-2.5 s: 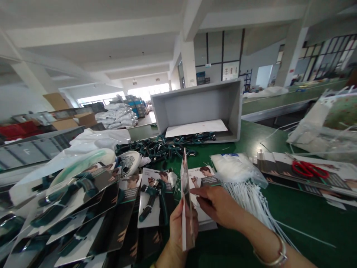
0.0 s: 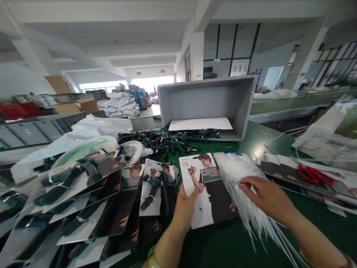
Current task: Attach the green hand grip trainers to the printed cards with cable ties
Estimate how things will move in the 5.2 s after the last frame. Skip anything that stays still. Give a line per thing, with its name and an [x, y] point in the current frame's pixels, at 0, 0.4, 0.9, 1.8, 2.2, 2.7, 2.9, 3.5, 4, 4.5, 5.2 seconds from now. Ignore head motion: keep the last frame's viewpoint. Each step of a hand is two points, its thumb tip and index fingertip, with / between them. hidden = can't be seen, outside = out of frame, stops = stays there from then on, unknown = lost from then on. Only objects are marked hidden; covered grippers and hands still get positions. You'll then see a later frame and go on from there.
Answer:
printed backing card: [206, 190] [208, 191] [208, 191] [202, 186] [202, 186] [205, 187] [204, 190] [203, 190] [203, 189] [202, 184] [207, 175]
white cable tie: hidden [246, 193] [264, 195] [225, 195] [227, 193] [222, 195] [220, 194] [224, 194] [221, 199] [202, 209] [217, 190]
left hand: [200, 187]/[192, 177] [201, 199]/[195, 186] [201, 197]/[195, 187] [204, 196]/[193, 184] [204, 195]/[192, 183] [209, 207]/[205, 193] [213, 212]/[210, 199] [206, 210]/[207, 203] [200, 207]/[204, 205] [200, 195]/[192, 201] [218, 186]/[214, 190]
right hand: [242, 195]/[243, 195] [249, 196]/[253, 204] [263, 197]/[266, 203] [214, 196]/[217, 200] [216, 192]/[219, 196] [213, 195]/[216, 199] [213, 198]/[217, 201] [230, 189]/[229, 187] [226, 191]/[229, 199] [214, 213]/[208, 197] [225, 189]/[220, 187]

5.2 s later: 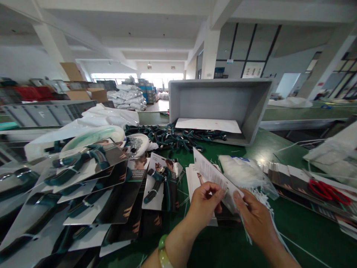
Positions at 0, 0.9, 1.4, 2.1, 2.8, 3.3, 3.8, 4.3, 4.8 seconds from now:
printed backing card: [215, 177] [211, 181] [203, 180] [211, 184] [209, 183] [210, 189] [210, 188] [210, 190] [213, 189]
green hand grip trainer: hidden hidden hidden [201, 148] [207, 164] [213, 179] [215, 162] [212, 188] [211, 185]
white cable tie: [223, 194] [222, 196] [216, 185] [219, 201] [219, 201] [219, 201] [219, 201] hidden hidden
left hand: [227, 189]/[222, 194] [225, 195]/[217, 197] [216, 190]/[202, 180] [195, 194]/[197, 195] [200, 199]/[199, 196] [199, 199]/[199, 197] [197, 199]/[199, 198] [195, 193]/[193, 187] [204, 187]/[204, 183]
right hand: [234, 194]/[227, 191] [231, 199]/[223, 193] [226, 209]/[217, 197] [201, 149]/[200, 148] unknown

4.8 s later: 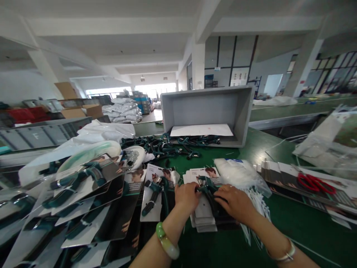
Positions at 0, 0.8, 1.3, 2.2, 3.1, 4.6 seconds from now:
green hand grip trainer: [207, 190] [204, 193] [206, 198] stops
white cable tie: hidden [204, 181] [208, 185] [208, 189] [206, 187] hidden
left hand: [200, 192]/[200, 188] [201, 184]/[199, 176] [205, 185]/[209, 185] [205, 190]/[209, 190] [205, 186]/[208, 187] [193, 203]/[190, 193]
right hand: [219, 199]/[213, 196] [215, 201]/[211, 200] [209, 189]/[207, 193] [209, 192]/[209, 199] [210, 190]/[206, 189] [221, 220]/[215, 218]

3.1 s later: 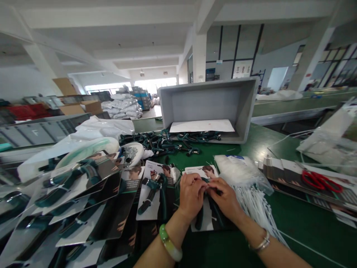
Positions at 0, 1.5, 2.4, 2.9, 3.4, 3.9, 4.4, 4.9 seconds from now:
left hand: [204, 185]/[207, 185] [192, 202]/[189, 191] [195, 208]/[201, 205] [195, 209]/[203, 206] [199, 210]/[204, 205] [202, 210]/[204, 209] [211, 221]/[203, 201] [199, 205]/[197, 202]
right hand: [209, 188]/[206, 187] [221, 219]/[214, 216] [205, 205]/[204, 194] [205, 204]/[203, 195] [204, 209]/[199, 202] [206, 208]/[203, 211] [209, 194]/[206, 197] [209, 214]/[207, 220]

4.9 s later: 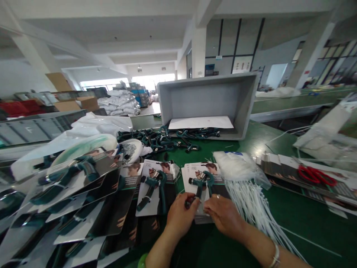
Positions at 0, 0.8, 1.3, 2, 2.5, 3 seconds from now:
red-handled scissors: [312, 175] [311, 172] [312, 175] [222, 193] [219, 192] [223, 195]
left hand: [197, 199]/[195, 197] [199, 199]/[196, 195] [206, 191]/[206, 194] [200, 189]/[202, 193] [203, 190]/[204, 195] [196, 186]/[199, 190]
right hand: [208, 208]/[206, 213] [300, 165]/[302, 163] [316, 168]/[323, 174] [237, 198]/[221, 186] [230, 194]/[218, 184] [231, 197]/[223, 194]

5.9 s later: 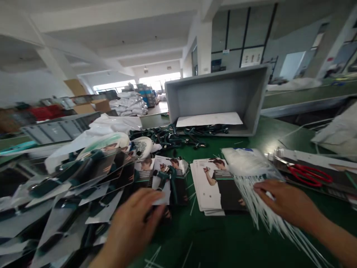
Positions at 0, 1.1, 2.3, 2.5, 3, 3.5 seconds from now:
white cable tie: hidden [244, 182] [233, 179] [235, 178] [240, 177] [236, 181]
right hand: [269, 189]/[265, 184] [248, 188]/[249, 189] [242, 169]/[243, 174] [243, 172]/[244, 175] [246, 177]/[247, 177] [234, 180]/[234, 184]

